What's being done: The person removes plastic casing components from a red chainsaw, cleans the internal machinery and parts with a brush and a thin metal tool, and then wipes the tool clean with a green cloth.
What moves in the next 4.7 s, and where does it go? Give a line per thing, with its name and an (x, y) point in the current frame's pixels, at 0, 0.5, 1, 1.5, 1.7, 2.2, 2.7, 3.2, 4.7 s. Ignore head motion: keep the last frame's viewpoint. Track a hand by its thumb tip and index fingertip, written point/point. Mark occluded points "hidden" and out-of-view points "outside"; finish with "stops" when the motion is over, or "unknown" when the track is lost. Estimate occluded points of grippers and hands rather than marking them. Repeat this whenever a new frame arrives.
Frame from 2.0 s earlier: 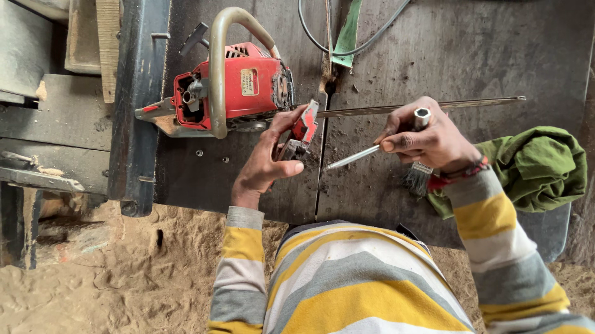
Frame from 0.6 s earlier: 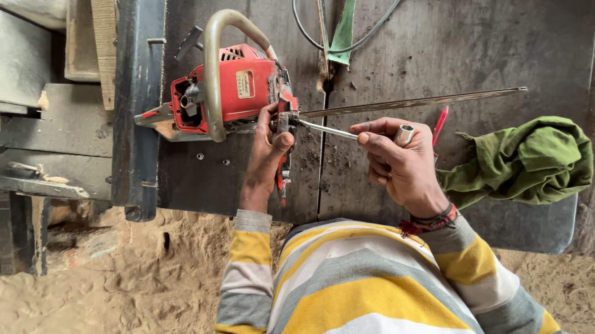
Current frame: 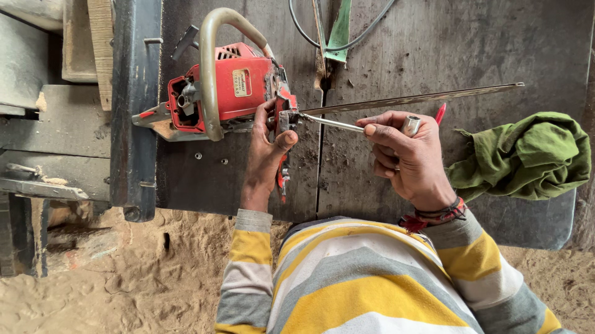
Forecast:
red chainsaw side cover: (284, 147) (290, 147) (291, 148) (294, 150) (294, 149) (288, 148) (289, 153) (302, 155) (292, 153)
metal T-shaped socket wrench: (363, 130) (363, 131) (369, 128) (362, 128) (358, 131) (365, 131) (362, 133) (362, 134) (341, 144)
left hand: (294, 137)/(283, 100) (304, 142)/(293, 105) (295, 136)/(295, 105) (303, 138)/(299, 108) (302, 144)/(300, 107) (299, 145)/(292, 105) (301, 145)/(298, 113) (295, 142)/(315, 112) (266, 124)/(297, 109)
right hand: (370, 128)/(362, 125) (369, 128)/(364, 126) (377, 125)/(372, 124) (371, 125)/(366, 124) (365, 129)/(362, 129) (370, 129)/(368, 127) (367, 130)/(364, 130) (376, 128)/(368, 130) (350, 147)/(346, 145)

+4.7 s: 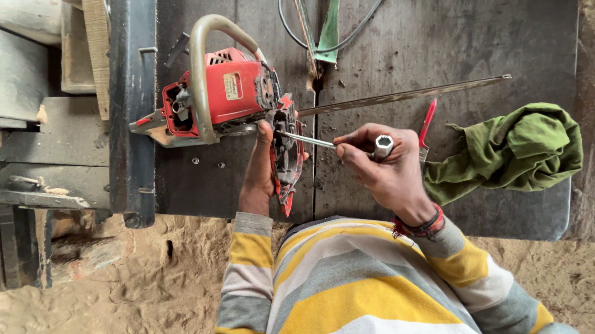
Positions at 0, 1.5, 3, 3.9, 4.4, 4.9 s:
red chainsaw side cover: (287, 156) (281, 153) (284, 175) (287, 161) (299, 165) (302, 170)
metal T-shaped socket wrench: (333, 146) (326, 156) (338, 149) (341, 133) (345, 131) (354, 124)
left hand: (259, 129)/(291, 113) (261, 129)/(264, 107) (281, 150)/(297, 145) (270, 125)/(284, 103) (273, 121)/(319, 111) (288, 120)/(332, 124)
right hand: (341, 148)/(338, 146) (332, 158)/(328, 157) (339, 160)/(345, 154) (347, 132)/(341, 129) (353, 128)/(347, 125) (362, 127)/(368, 126)

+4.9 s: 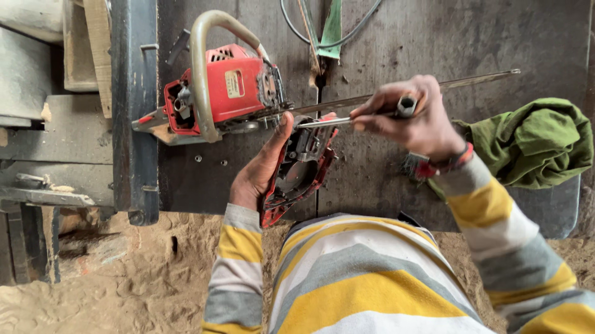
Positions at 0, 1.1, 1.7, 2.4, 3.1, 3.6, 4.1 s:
red chainsaw side cover: (299, 167) (287, 144) (297, 151) (277, 139) (317, 153) (343, 144) (340, 138)
metal T-shaped socket wrench: (351, 120) (343, 134) (336, 129) (335, 156) (376, 151) (373, 154) (352, 143)
left hand: (283, 117)/(331, 119) (301, 148)/(277, 98) (313, 169)/(293, 102) (302, 135)/(246, 96) (335, 154)/(310, 127) (353, 151)/(333, 129) (348, 144)/(334, 135)
right hand: (360, 123)/(366, 121) (351, 137)/(346, 128) (342, 131)/(343, 129) (342, 166)/(339, 158) (376, 153)/(376, 151) (372, 157)/(379, 155) (355, 148)/(361, 151)

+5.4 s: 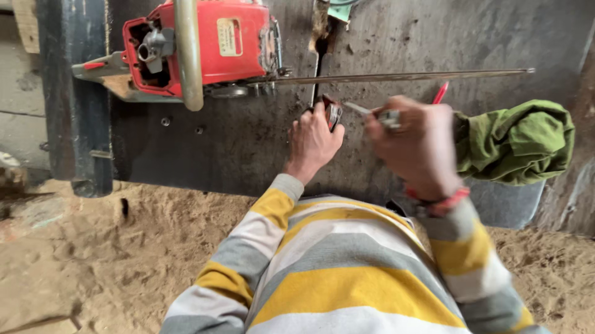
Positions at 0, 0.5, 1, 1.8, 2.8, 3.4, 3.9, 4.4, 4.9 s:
red chainsaw side cover: (330, 114) (330, 117) (329, 118) (326, 120) (323, 120) (324, 120) (320, 122) stops
metal T-shaped socket wrench: (368, 112) (360, 108) (375, 97) (361, 107) (378, 103) (376, 111) (363, 121) (377, 119) (374, 117)
left hand: (337, 124)/(321, 105) (338, 128)/(323, 110) (335, 128)/(322, 112) (335, 131)/(322, 112) (329, 128)/(323, 121) (330, 127)/(324, 117) (327, 130)/(324, 120) (331, 131)/(323, 121) (329, 136)/(324, 127)
right hand: (368, 114)/(375, 116) (362, 105)/(369, 107) (376, 96)/(381, 95) (366, 104)/(372, 106) (382, 98)/(386, 101) (382, 104)/(386, 107) (370, 117)/(376, 122) (386, 116)/(388, 120) (381, 111)/(390, 117)

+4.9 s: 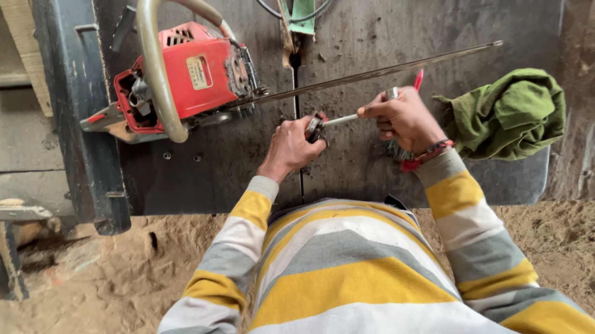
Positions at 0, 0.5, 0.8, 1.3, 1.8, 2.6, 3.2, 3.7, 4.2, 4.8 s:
red chainsaw side cover: (313, 131) (316, 137) (314, 137) (313, 136) (309, 135) (300, 125) (282, 148) (279, 148) (287, 151) (284, 152)
metal T-shaped socket wrench: (358, 116) (357, 131) (364, 134) (362, 119) (349, 151) (338, 131) (330, 126) (325, 122) (326, 127) (323, 136)
left hand: (319, 141)/(315, 132) (322, 150)/(323, 129) (325, 147)/(325, 125) (320, 149)/(320, 132) (316, 148)/(323, 127) (305, 139)/(295, 128) (299, 141)/(289, 130) (290, 142)/(297, 128) (298, 143)/(288, 127) (301, 141)/(293, 134)
right hand: (363, 109)/(374, 113) (364, 127)/(368, 130) (373, 129)/(382, 132) (366, 113)/(374, 116) (363, 137)/(367, 140) (340, 138)/(349, 134) (330, 132)/(340, 129) (328, 129)/(328, 123) (326, 132)/(328, 127) (331, 147)/(327, 135)

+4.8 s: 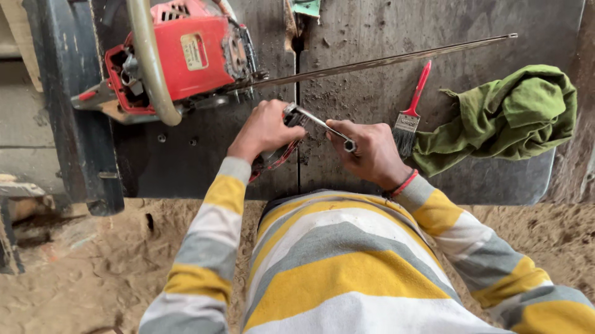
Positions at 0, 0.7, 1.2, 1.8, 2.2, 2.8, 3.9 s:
red chainsaw side cover: (283, 141) (289, 117) (291, 116) (275, 112) (285, 115) (288, 109) (265, 138)
metal T-shaped socket wrench: (324, 125) (353, 116) (325, 124) (331, 121) (341, 135) (306, 123) (369, 148)
left hand: (301, 130)/(293, 123) (291, 126)/(280, 114) (293, 127)/(278, 116) (283, 121)/(275, 104) (277, 140)/(267, 129) (281, 130)/(280, 133) (251, 158)/(263, 127)
right hand: (332, 137)/(329, 124) (359, 121)/(356, 116) (331, 134)/(331, 128) (335, 125)/(332, 121) (344, 140)/(344, 133) (310, 131)/(313, 127) (371, 156)/(372, 151)

